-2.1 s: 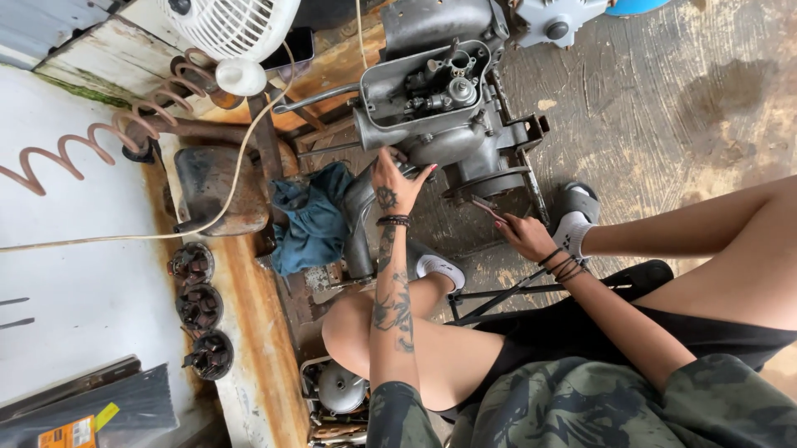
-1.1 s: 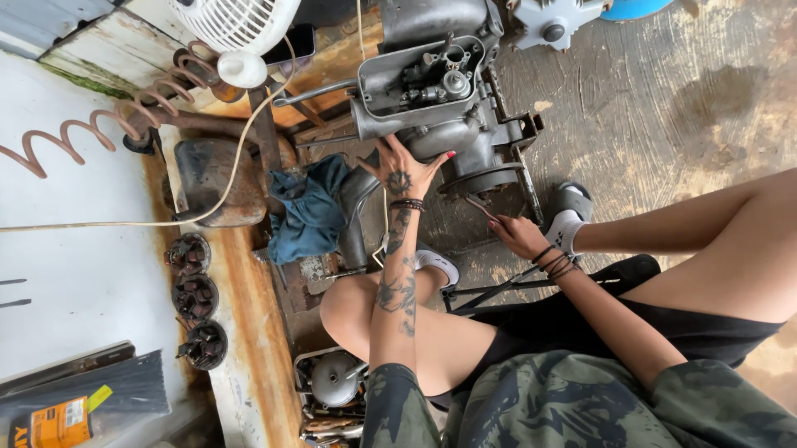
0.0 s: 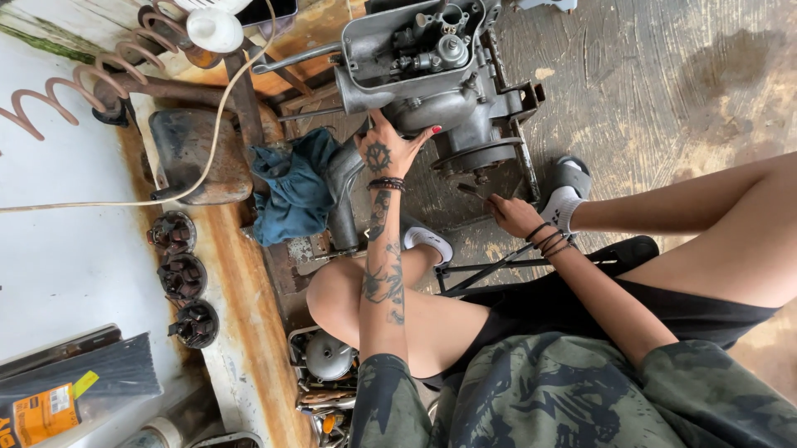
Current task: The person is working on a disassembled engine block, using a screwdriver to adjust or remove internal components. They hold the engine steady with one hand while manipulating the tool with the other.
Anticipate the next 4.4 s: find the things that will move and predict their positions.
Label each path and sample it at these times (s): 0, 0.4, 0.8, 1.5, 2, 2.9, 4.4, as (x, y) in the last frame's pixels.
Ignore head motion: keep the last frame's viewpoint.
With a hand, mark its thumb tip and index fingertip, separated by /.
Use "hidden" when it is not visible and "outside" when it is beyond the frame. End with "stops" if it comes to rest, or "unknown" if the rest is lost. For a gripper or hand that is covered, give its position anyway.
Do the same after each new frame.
small red-handled brush: (486, 199) (484, 203) (486, 207) (504, 141) (463, 141) (479, 105) (489, 99)
left hand: (435, 126)/(376, 103) (422, 129)/(381, 104) (433, 125)/(381, 105) (418, 132)/(384, 112) (401, 139)/(369, 102) stops
right hand: (490, 211)/(490, 200) (491, 211)/(487, 203) (489, 218)/(488, 206) (508, 150)/(504, 157) (469, 146)/(472, 143) (487, 109)/(486, 107) (495, 102)/(478, 79)

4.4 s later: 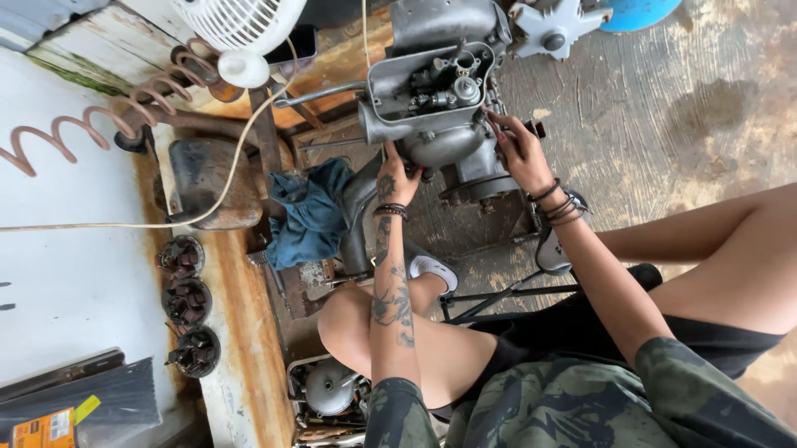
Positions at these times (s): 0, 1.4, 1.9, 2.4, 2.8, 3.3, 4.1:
small red-handled brush: (498, 132) (496, 137) (494, 136) (499, 130) (492, 114) (493, 116) (501, 143)
right hand: (504, 135)/(488, 114) (509, 152)/(498, 133) (502, 144)/(492, 129) (502, 134)/(492, 119) (499, 121)/(490, 106) (498, 122)/(490, 109) (507, 147)/(497, 134)

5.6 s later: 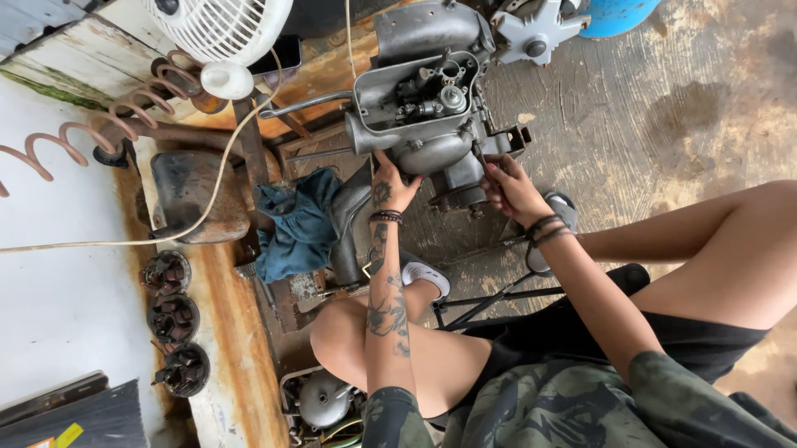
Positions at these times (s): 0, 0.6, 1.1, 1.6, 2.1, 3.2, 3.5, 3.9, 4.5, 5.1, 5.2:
small red-handled brush: (487, 168) (504, 172) (498, 146) (490, 151) (486, 179) (476, 169) (463, 176) (463, 176) (462, 175) (516, 151) (517, 156)
left hand: (418, 177)/(379, 146) (416, 178)/(377, 146) (415, 179)/(378, 149) (423, 181)/(378, 151) (433, 181)/(377, 146) (416, 182)/(376, 153) (418, 181)/(380, 155) (418, 182)/(382, 156) (415, 180)/(378, 153) (416, 182)/(383, 161) (415, 184)/(384, 164)
right hand: (490, 165)/(484, 158) (509, 177)/(504, 168) (506, 149)/(507, 143) (489, 155)/(491, 150) (488, 179)/(487, 176) (475, 171)/(477, 165) (471, 174)/(477, 171) (465, 173)/(467, 168) (467, 161)/(472, 168) (535, 135)/(532, 143) (532, 136)/(531, 142)

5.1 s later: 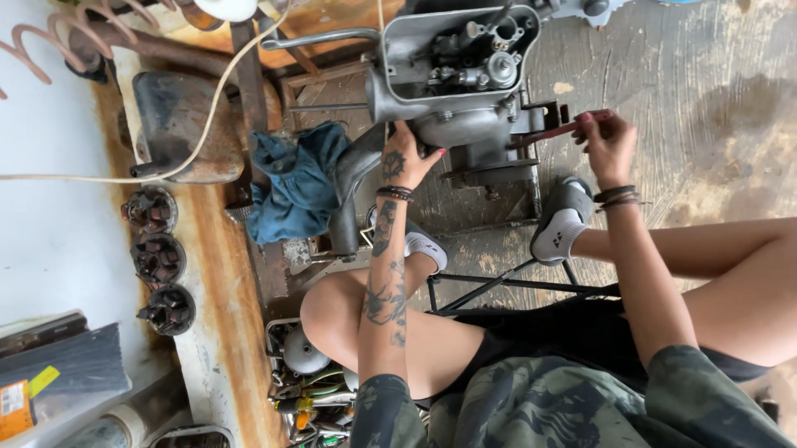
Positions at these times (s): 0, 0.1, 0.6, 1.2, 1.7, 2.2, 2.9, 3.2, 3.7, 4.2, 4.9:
small red-handled brush: (560, 129) (559, 134) (557, 154) (520, 132) (527, 134) (533, 127) (531, 130) (528, 136) (546, 120) (545, 152) (559, 139)
left hand: (440, 148)/(407, 118) (439, 150)/(407, 122) (437, 149)/(406, 129) (437, 156)/(409, 139) (441, 156)/(410, 144) (438, 156)/(411, 144) (438, 158)/(411, 148) (441, 153)/(411, 143) (440, 154)/(410, 142) (440, 153)/(410, 136) (440, 148)/(400, 115)
right hand: (587, 114)/(581, 123) (583, 114)/(580, 121) (567, 150)/(577, 160) (513, 128)/(524, 132) (522, 121)/(532, 133) (534, 118)/(540, 129) (526, 119)/(531, 131) (524, 132)/(531, 137) (552, 148)/(547, 130) (548, 179)/(549, 170) (564, 174)/(562, 152)

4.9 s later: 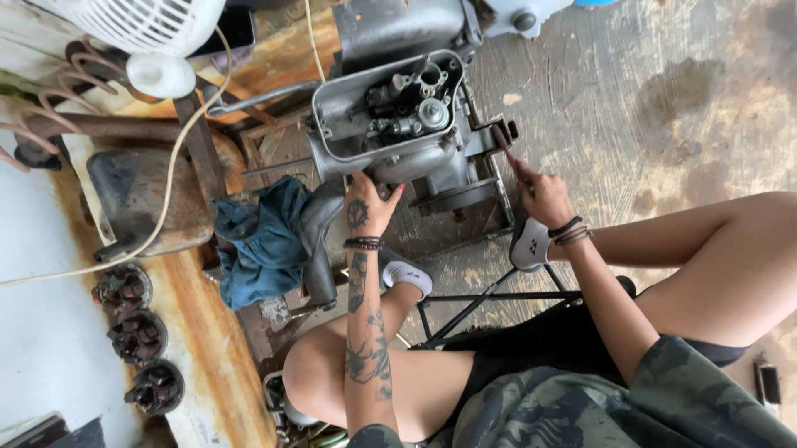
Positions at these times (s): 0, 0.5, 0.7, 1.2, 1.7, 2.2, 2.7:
small red-handled brush: (511, 154) (494, 171) (502, 161) (517, 166) (491, 170) (460, 196) (629, 166)
left hand: (399, 183)/(354, 158) (398, 183)/(351, 156) (399, 185)/(351, 158) (397, 186)/(351, 154) (392, 205)/(350, 173) (363, 166)/(304, 135) (372, 171)/(282, 149)
right hand: (521, 187)/(515, 166) (513, 197)/(499, 179) (530, 177)/(510, 163) (540, 184)/(530, 173) (496, 200)/(491, 182) (474, 242)/(468, 204) (678, 175)/(654, 169)

